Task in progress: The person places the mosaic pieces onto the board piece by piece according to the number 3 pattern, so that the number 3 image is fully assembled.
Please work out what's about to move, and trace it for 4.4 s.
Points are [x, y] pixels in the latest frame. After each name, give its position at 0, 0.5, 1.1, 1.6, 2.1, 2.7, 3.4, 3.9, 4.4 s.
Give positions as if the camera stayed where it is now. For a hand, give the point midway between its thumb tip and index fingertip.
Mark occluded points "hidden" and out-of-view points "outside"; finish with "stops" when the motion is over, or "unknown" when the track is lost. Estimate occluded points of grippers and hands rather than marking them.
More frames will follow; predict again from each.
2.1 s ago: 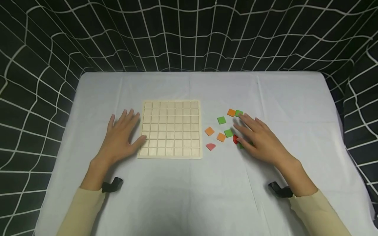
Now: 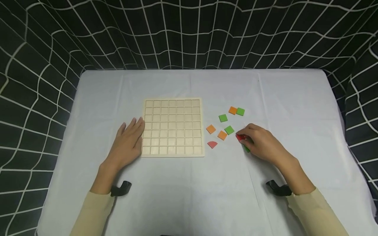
red quarter-circle tile: [240, 138] [238, 138] [237, 138] [231, 132] [221, 124] [204, 117] [185, 110] [180, 109] [180, 109]
right hand: [242, 137] [242, 137] [240, 136] [234, 133] [224, 126] [210, 118] [191, 111] [188, 110] [186, 110]

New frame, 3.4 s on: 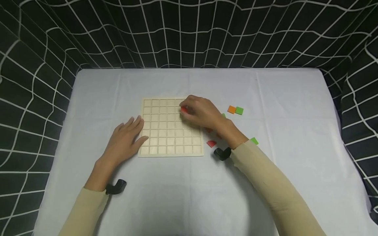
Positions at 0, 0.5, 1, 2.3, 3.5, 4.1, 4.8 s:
right hand: [190, 111] [186, 109] [185, 110] [185, 111] [214, 113] [225, 121] [230, 128]

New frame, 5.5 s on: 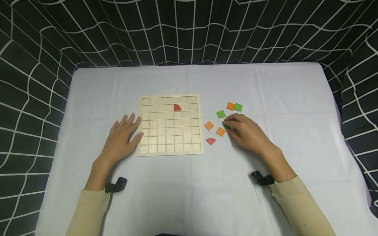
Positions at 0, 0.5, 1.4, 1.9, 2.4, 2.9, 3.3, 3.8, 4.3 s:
green square tile: [228, 127] [228, 127] [228, 127] [228, 126] [227, 125] [220, 122] [211, 118] [197, 117] [186, 115]
right hand: [231, 126] [231, 127] [233, 126] [233, 126] [231, 125] [225, 122] [216, 119] [204, 117] [194, 115]

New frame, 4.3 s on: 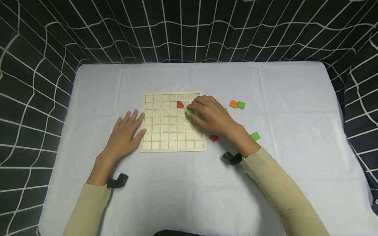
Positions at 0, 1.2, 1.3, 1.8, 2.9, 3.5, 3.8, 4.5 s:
green square tile: [190, 112] [171, 106] stops
right hand: [197, 113] [180, 107] [180, 107] [181, 107] [187, 108] [221, 110] [227, 112] [228, 114]

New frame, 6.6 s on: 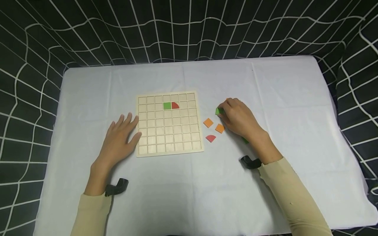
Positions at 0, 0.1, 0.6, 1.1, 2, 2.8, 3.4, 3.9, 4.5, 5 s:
green square tile: [219, 111] [219, 111] [218, 111] [214, 110] [198, 111] [179, 113] [177, 114] stops
right hand: [226, 112] [226, 112] [223, 112] [221, 111] [205, 112] [189, 115] [185, 115] stops

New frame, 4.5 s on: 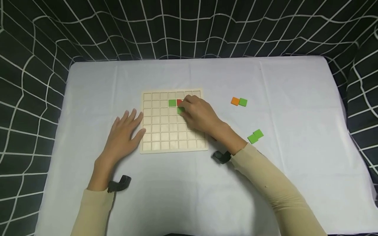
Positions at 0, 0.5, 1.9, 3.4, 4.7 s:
right hand: [189, 111] [189, 112] [216, 111] [227, 121] [230, 127]

